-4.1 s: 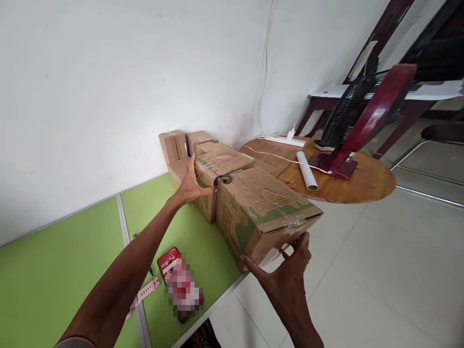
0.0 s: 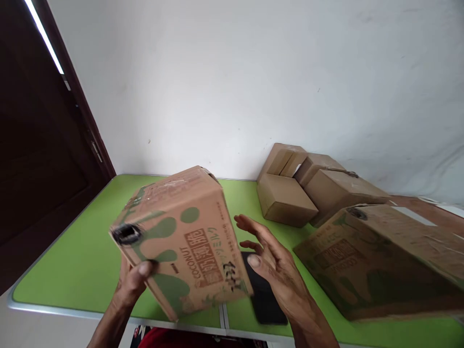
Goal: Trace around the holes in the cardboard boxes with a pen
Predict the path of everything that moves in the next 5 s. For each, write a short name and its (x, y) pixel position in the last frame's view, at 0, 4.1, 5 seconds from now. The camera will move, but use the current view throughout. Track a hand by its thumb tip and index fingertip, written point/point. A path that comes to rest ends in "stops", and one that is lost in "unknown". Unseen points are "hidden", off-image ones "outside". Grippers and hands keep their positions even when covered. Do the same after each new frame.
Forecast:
small green-printed coconut cardboard box: (185, 246) (218, 231) (218, 231)
left hand: (148, 259)/(151, 222) (185, 200)/(176, 181) (205, 209)/(193, 179)
right hand: (245, 252)/(236, 218) (235, 208)/(251, 203) (210, 206)/(232, 189)

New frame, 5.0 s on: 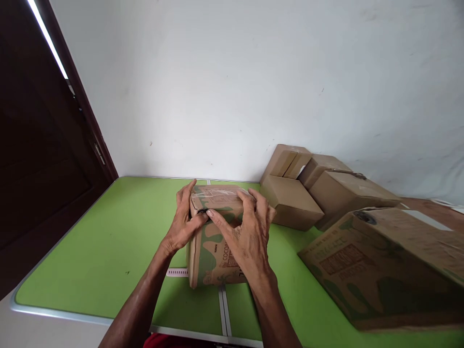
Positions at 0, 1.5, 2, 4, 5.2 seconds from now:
small green-printed coconut cardboard box: (220, 235) (227, 234) (224, 234) (137, 212) (207, 247)
pen with black grip: hidden hidden hidden (236, 241) (310, 228)
left hand: (206, 212)/(194, 181) (224, 233)/(197, 184) (220, 232)/(181, 184) (120, 221)/(99, 184) (186, 242)/(164, 194)
right hand: (211, 209)/(234, 192) (220, 219)/(242, 198) (233, 223)/(265, 197) (252, 251)/(251, 254) (270, 215)/(276, 224)

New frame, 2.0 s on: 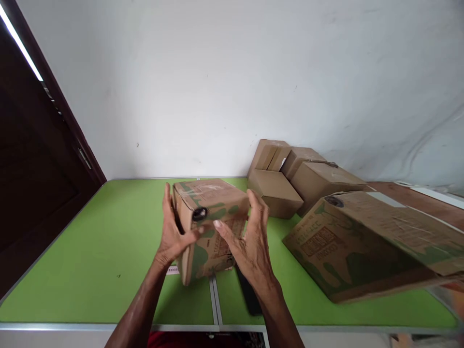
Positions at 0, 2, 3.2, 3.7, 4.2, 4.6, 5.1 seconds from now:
small green-printed coconut cardboard box: (210, 227) (124, 212) (193, 240) (203, 260) (211, 279) stops
pen with black grip: hidden (226, 234) (289, 215) (290, 273) (263, 287) stops
left hand: (206, 225)/(169, 182) (106, 223)/(83, 187) (172, 237)/(150, 193) (175, 243)/(155, 201) (190, 252)/(170, 211) (191, 252)/(170, 209) (193, 253)/(171, 209)
right hand: (218, 216)/(248, 189) (240, 242)/(240, 244) (253, 206)/(260, 214) (264, 242)/(266, 229) (216, 252)/(214, 243) (215, 254)/(210, 247) (218, 259)/(215, 249)

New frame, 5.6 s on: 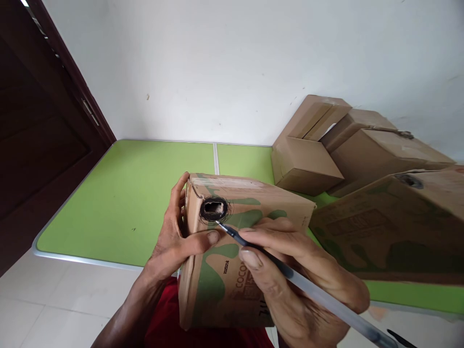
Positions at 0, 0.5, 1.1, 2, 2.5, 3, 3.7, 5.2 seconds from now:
small green-printed coconut cardboard box: (238, 251) (237, 251) (236, 252) (232, 251) (232, 251) (220, 250) (216, 252) (257, 231)
pen with black grip: (308, 287) (285, 281) (301, 284) (338, 267) hidden hidden hidden hidden
left hand: (221, 232)/(188, 173) (221, 237)/(189, 176) (219, 228)/(188, 175) (210, 219)/(183, 179) (203, 216)/(182, 179) (194, 211)/(174, 177) (190, 216)/(172, 179) (199, 239)/(179, 180)
right hand: (234, 241)/(236, 235) (224, 235)/(221, 233) (236, 232)/(231, 237) (276, 216)/(278, 211) (262, 201)/(262, 211) unknown

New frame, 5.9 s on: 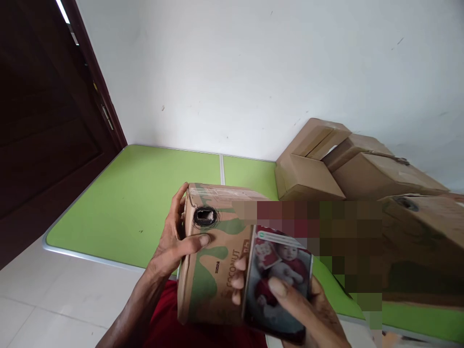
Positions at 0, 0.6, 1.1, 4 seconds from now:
small green-printed coconut cardboard box: (225, 253) (223, 252) (214, 244) (235, 151)
smartphone: (279, 274) (303, 264) (259, 246) (243, 247)
left hand: (210, 234)/(187, 183) (203, 215)/(181, 180) (202, 208)/(179, 177) (221, 123)/(219, 123)
right hand: (264, 271)/(254, 258) (284, 251)/(276, 253) (245, 241)/(251, 245) (267, 197)/(271, 190)

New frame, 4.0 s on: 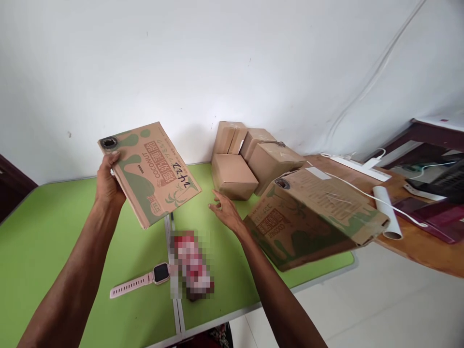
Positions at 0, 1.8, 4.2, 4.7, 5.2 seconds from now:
small green-printed coconut cardboard box: (152, 174) (199, 205) (252, 218) (258, 204) (258, 204)
left hand: (121, 151)/(126, 150) (186, 166)/(178, 160) (248, 262)/(220, 203) (262, 296)/(259, 263) (350, 285)/(333, 248)
right hand: (207, 202)/(210, 194) (233, 259)/(219, 233) unknown

